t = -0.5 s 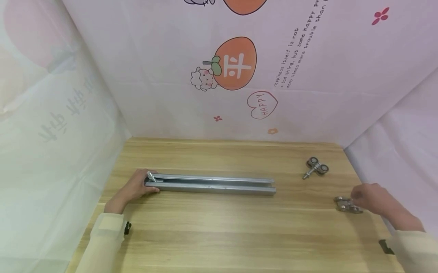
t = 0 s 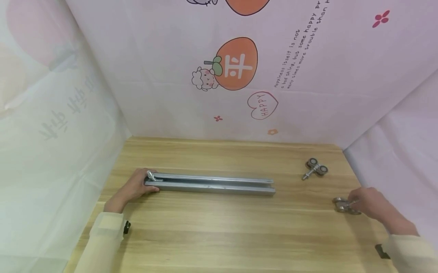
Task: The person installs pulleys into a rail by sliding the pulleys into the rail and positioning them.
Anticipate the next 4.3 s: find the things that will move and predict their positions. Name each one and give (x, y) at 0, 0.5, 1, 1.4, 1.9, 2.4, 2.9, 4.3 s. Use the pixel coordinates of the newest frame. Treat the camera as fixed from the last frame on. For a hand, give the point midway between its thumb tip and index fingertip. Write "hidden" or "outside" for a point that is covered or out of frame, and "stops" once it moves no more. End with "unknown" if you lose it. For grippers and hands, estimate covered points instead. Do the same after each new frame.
metal four-wheel pulley with bolt: (346, 206) (344, 205) (336, 202) (323, 197) (304, 193) (291, 189) (283, 189) (280, 187)
right hand: (355, 206) (352, 205) (342, 202) (329, 197) (311, 192) (300, 190) (293, 189) (286, 189)

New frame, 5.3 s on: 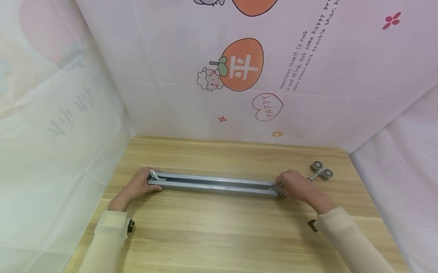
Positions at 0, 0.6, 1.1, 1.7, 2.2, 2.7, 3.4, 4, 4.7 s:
metal four-wheel pulley with bolt: (278, 187) (275, 186) (273, 186) (265, 185) (257, 185) (252, 184) (244, 184) (238, 183) (232, 182)
right hand: (281, 190) (277, 190) (275, 189) (268, 188) (261, 187) unknown

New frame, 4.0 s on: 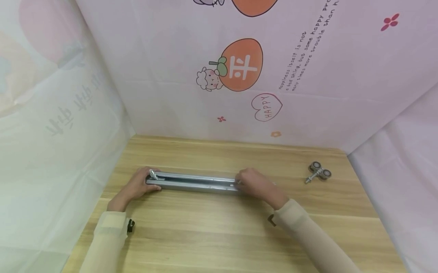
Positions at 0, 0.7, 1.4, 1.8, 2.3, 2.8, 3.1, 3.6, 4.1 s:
metal four-wheel pulley with bolt: (237, 183) (231, 182) (221, 182) (217, 182) stops
right hand: (241, 186) (235, 185) (226, 184) (222, 183) (218, 183) (217, 183) (223, 180) (261, 166) (309, 169)

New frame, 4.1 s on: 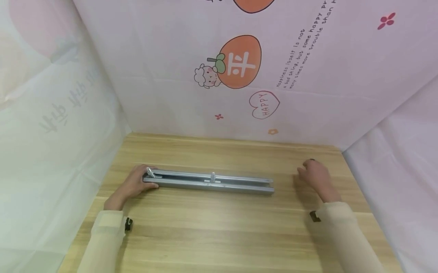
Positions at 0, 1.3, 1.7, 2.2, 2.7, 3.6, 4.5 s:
metal four-wheel pulley with bolt: (312, 162) (314, 167) (314, 168) (314, 168) (314, 173) stops
right hand: (305, 167) (315, 177) (321, 178) (329, 176) (326, 171) (321, 170) (320, 172)

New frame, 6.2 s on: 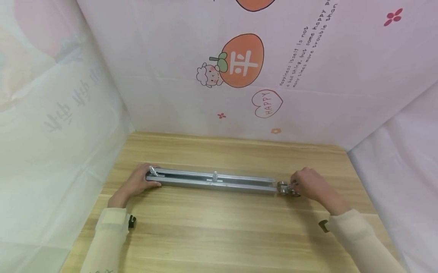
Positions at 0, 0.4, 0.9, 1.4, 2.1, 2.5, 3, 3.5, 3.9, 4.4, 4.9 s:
metal four-wheel pulley with bolt: (288, 189) (285, 189) (284, 187) (283, 186) (281, 185) (277, 184) (272, 183) (271, 182) (267, 182) (263, 182) (261, 181)
right hand: (297, 189) (293, 189) (292, 187) (291, 188) (286, 187) (283, 187) (276, 184) (274, 184) (272, 183) (267, 183) (266, 184)

